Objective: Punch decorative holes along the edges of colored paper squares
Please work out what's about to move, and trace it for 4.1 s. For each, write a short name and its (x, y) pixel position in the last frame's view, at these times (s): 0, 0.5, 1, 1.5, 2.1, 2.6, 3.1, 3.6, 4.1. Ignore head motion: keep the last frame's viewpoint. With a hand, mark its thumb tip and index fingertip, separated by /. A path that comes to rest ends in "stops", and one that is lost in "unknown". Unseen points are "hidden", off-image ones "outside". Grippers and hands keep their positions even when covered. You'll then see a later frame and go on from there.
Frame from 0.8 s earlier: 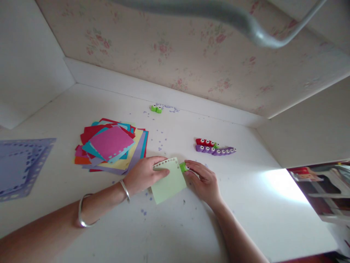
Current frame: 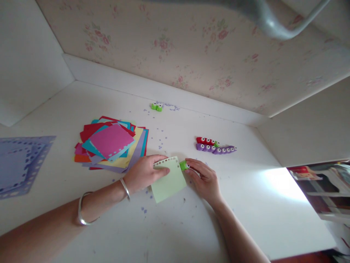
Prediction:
green craft punch: (184, 165) (182, 166) (182, 167) (183, 165) (183, 166) (181, 167) (177, 170) (175, 170) (174, 169)
left hand: (169, 170)/(172, 162) (168, 170)/(172, 162) (168, 169)/(171, 162) (167, 169)/(172, 164) (168, 168)/(170, 167) (168, 169)/(170, 168) (167, 172)/(170, 159) (177, 203)/(176, 188) (176, 201)/(177, 187)
right hand: (189, 170)/(185, 164) (188, 172)/(184, 167) (187, 172)/(183, 166) (188, 171)/(184, 164) (188, 170)/(184, 163) (187, 172)/(183, 166) (184, 175)/(178, 169) (185, 178)/(178, 171) (183, 178)/(176, 172)

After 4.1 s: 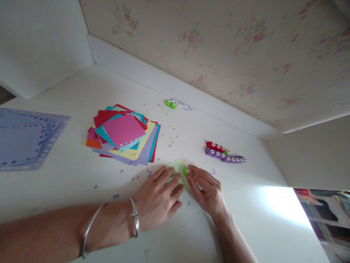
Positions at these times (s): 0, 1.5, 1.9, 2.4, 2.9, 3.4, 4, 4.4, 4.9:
light green paper square: (175, 176) (177, 179) (178, 179) (177, 179) (178, 179) (174, 180) (176, 183) (177, 183) (176, 186)
green craft punch: (186, 170) (234, 158) (236, 151) (233, 153) stops
green craft punch: (173, 104) (173, 104) (173, 104) (173, 104) (173, 104) (182, 124) (195, 171) (193, 171) (192, 171)
left hand: (183, 203)/(184, 189) (182, 205)/(185, 191) (179, 199)/(186, 189) (179, 199)/(185, 189) (177, 188)/(183, 178) (170, 174)/(178, 161) (171, 171)/(178, 168) (178, 169)/(178, 166) (178, 169)/(181, 167)
right hand: (191, 180)/(186, 174) (237, 163)/(236, 154) (243, 152)/(235, 147) (240, 148)/(231, 144) (179, 109)/(176, 99) (184, 125)/(181, 123) (201, 177)/(198, 169) (199, 178)/(195, 170) (197, 179)/(194, 172)

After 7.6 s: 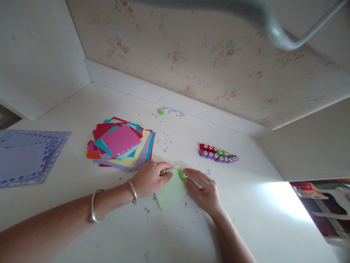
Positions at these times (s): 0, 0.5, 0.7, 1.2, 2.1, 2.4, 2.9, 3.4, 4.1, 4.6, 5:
light green paper square: (171, 188) (170, 189) (171, 184) (171, 183) (171, 184) (171, 185) (171, 187) (173, 186) (175, 185) (187, 206) (181, 193)
green craft punch: (182, 175) (181, 176) (182, 176) (182, 175) (180, 175) (180, 176) (182, 177) (210, 165) (227, 148) (230, 152) (230, 155)
left hand: (173, 173)/(174, 172) (173, 176)/(176, 167) (178, 200)/(179, 190) (180, 206)/(181, 189) (180, 206)/(181, 189) (179, 206)/(180, 190) (179, 208)/(181, 192) (178, 208)/(181, 191) (177, 205)/(179, 192) (178, 197)/(180, 183) (170, 185)/(179, 175)
right hand: (188, 181)/(184, 175) (187, 182)/(182, 176) (188, 183)/(182, 176) (190, 182)/(185, 176) (186, 182)/(182, 180) (186, 182)/(181, 183) (185, 183)/(182, 181) (212, 171)/(211, 160) (229, 148)/(225, 145) (233, 151)/(227, 148) (235, 146)/(229, 143)

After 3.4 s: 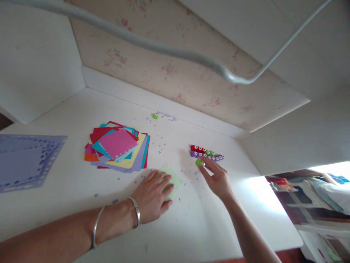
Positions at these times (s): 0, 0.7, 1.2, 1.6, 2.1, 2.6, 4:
light green paper square: (168, 183) (170, 182) (181, 199) (175, 189) (172, 189) (168, 170) (163, 171)
green craft punch: (200, 162) (213, 149) (216, 152) stops
green craft punch: (155, 115) (155, 115) (155, 115) (155, 115) (155, 115) (155, 115) (177, 154)
left hand: (173, 201)/(175, 187) (172, 199)/(173, 188) (173, 192)/(174, 180) (165, 182)/(174, 173) (161, 178)/(172, 173) (170, 185)/(174, 176) (162, 172)/(167, 166)
right hand: (201, 167)/(200, 159) (215, 149)/(212, 146) (219, 151)/(214, 149) (220, 147)/(215, 144) (185, 182)/(180, 177) (180, 173)/(184, 175) (180, 155)/(178, 150)

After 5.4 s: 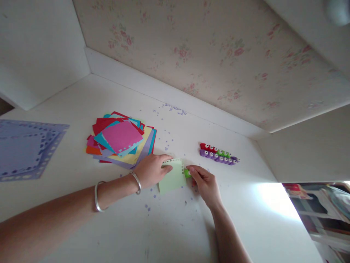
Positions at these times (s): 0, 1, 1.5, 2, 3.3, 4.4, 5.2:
green craft punch: (188, 173) (188, 173) (188, 173) (185, 174) (185, 176) (185, 176) (202, 177)
left hand: (172, 166)/(173, 159) (172, 165)/(173, 159) (172, 165)/(173, 160) (172, 167)/(175, 159) (179, 200)/(183, 185) stops
right hand: (192, 169)/(187, 169) (192, 169)/(188, 168) (192, 169)/(188, 168) (190, 170)/(186, 170) (188, 172)/(185, 174) (186, 172)/(182, 171) (206, 174)/(202, 172)

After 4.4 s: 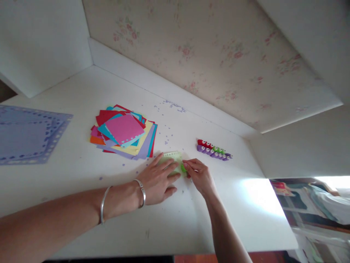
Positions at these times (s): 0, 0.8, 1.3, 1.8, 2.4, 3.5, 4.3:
green craft punch: (184, 167) (197, 169) (235, 150) (226, 149) (225, 151) stops
left hand: (178, 189)/(182, 176) (179, 190)/(183, 177) (175, 181)/(182, 173) (175, 176)/(180, 167) (172, 172)/(178, 156) (172, 176)/(177, 167) (172, 175)/(176, 167)
right hand: (185, 164)/(180, 163) (203, 166)/(199, 165) (237, 154)/(235, 148) (231, 150)/(226, 146) (232, 152)/(224, 150) (232, 157)/(230, 148) (229, 162)/(230, 154)

